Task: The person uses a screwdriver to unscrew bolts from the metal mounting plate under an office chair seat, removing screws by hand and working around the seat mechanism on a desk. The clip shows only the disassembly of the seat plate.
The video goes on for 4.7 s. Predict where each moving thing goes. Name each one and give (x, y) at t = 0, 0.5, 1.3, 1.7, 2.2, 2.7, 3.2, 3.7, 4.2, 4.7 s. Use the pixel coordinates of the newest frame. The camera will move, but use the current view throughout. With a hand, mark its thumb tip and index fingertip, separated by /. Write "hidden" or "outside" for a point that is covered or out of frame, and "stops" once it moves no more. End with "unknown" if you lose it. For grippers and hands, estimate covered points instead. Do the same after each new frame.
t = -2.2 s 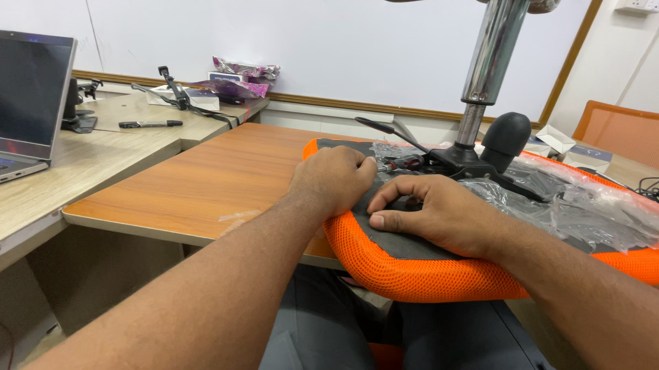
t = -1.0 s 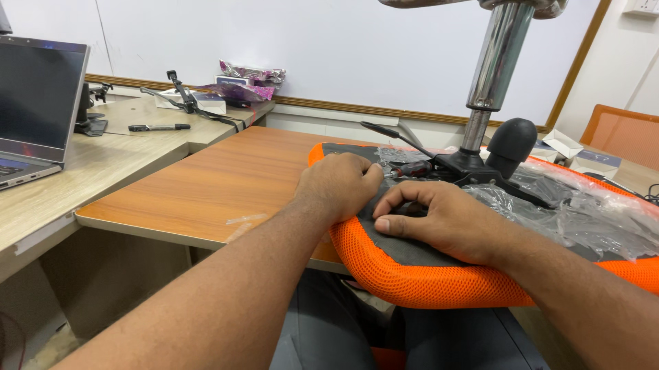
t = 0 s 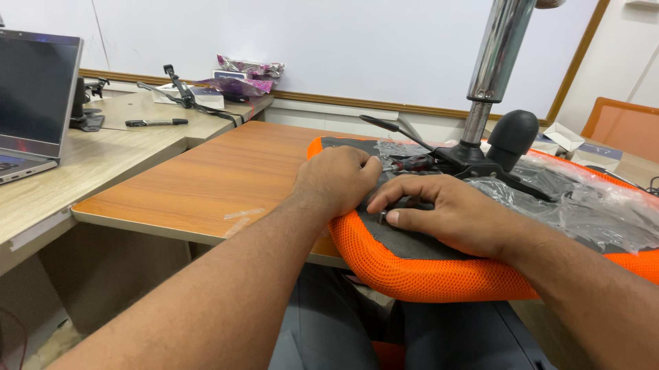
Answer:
right hand: (386, 218)/(369, 215) (383, 218)/(374, 214) (385, 216)/(382, 209) (385, 218)/(374, 212) (382, 216)/(380, 212) (381, 213)/(377, 208) (380, 211)/(378, 212) (380, 213)/(381, 211) (386, 212)/(380, 204) (378, 211)/(356, 209)

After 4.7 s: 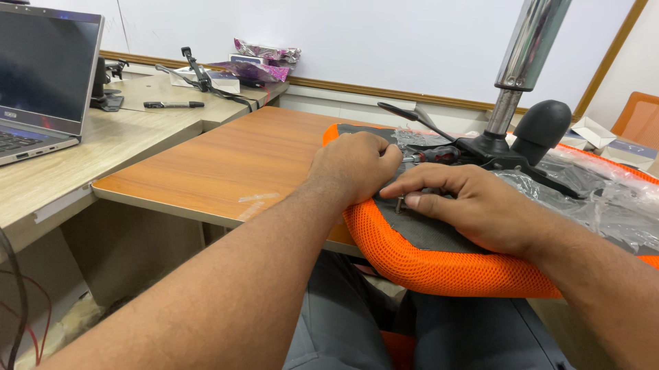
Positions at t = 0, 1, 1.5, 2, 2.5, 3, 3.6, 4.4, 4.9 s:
right hand: (396, 198)/(372, 195) (402, 200)/(385, 186) (407, 198)/(388, 194) (398, 198)/(392, 196) (398, 200)/(394, 197) (403, 198)/(388, 195) (405, 197)/(388, 196) (400, 202)/(397, 196) (394, 205)/(390, 189)

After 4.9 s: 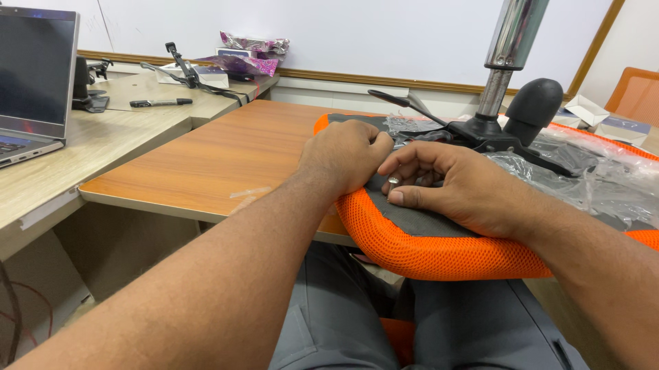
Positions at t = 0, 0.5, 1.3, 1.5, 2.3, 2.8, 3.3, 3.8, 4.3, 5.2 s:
right hand: (386, 194)/(381, 179) (392, 194)/(384, 175) (389, 188)/(383, 158) (383, 196)/(381, 160) (396, 182)/(391, 153) (394, 185)/(386, 154) (392, 184)/(389, 160) (390, 185)/(380, 163) (393, 184)/(388, 165) (393, 187)/(390, 174)

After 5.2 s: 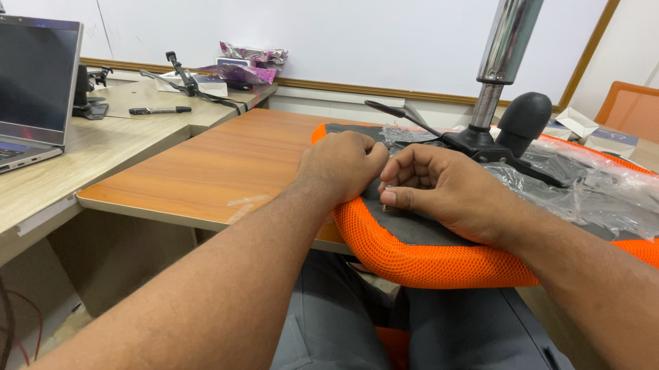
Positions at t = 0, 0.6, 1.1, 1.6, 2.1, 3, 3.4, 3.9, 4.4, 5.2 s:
right hand: (389, 196)/(386, 184) (384, 201)/(379, 181) (390, 193)/(383, 170) (386, 193)/(381, 174) (375, 197)/(382, 190) (383, 196)/(381, 195) (380, 192)/(384, 192) (388, 193)/(384, 192) (384, 189)/(379, 185) (383, 190)/(384, 190)

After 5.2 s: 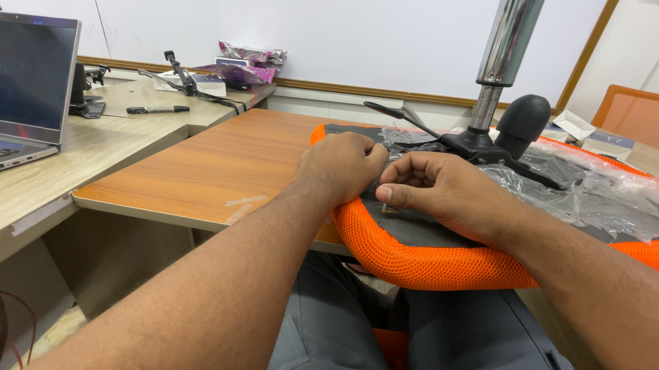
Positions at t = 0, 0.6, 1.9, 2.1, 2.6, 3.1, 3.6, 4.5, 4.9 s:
silver bolt: (384, 207) (386, 202) (414, 184) (412, 186) hidden hidden hidden hidden hidden
red and black screwdriver: (423, 149) (423, 149) (423, 149) (423, 149) (504, 118) (567, 91) (518, 118) (496, 117) (511, 120)
left hand: (377, 149)/(373, 167) (376, 150)/(372, 171) (376, 145)/(368, 163) (383, 142)/(376, 151) (445, 154)/(437, 165) (437, 185)/(433, 160) (455, 195)/(445, 190) (438, 192)/(426, 175) (434, 196)/(432, 179)
right hand: (382, 192)/(383, 192) (384, 190)/(381, 193) (410, 170)/(407, 177) (410, 157)/(398, 173) (477, 122)/(464, 147) (522, 95)/(495, 121) (479, 126)/(452, 157) (479, 130)/(468, 161) (482, 128)/(467, 159)

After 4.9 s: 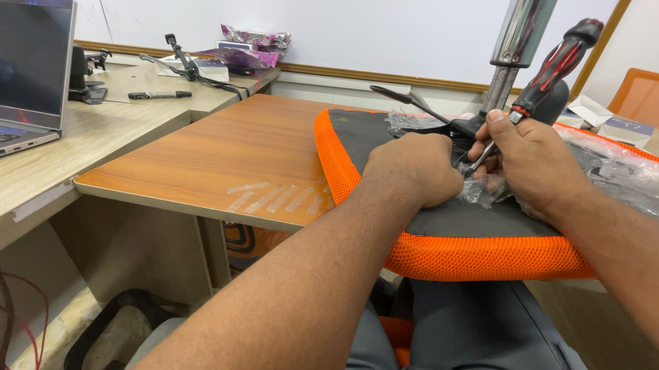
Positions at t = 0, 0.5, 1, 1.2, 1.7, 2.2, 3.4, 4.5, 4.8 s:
red and black screwdriver: (527, 103) (524, 104) (521, 106) (520, 105) (518, 106) (522, 105) (538, 105) (512, 104) (532, 103)
left hand: (442, 183)/(440, 166) (433, 165)/(441, 157) (439, 174)/(413, 142) (434, 171)/(409, 151) (416, 176)/(424, 171) (452, 165)/(456, 159) (450, 171)/(445, 158) (450, 170)/(454, 159) (458, 169)/(460, 164)

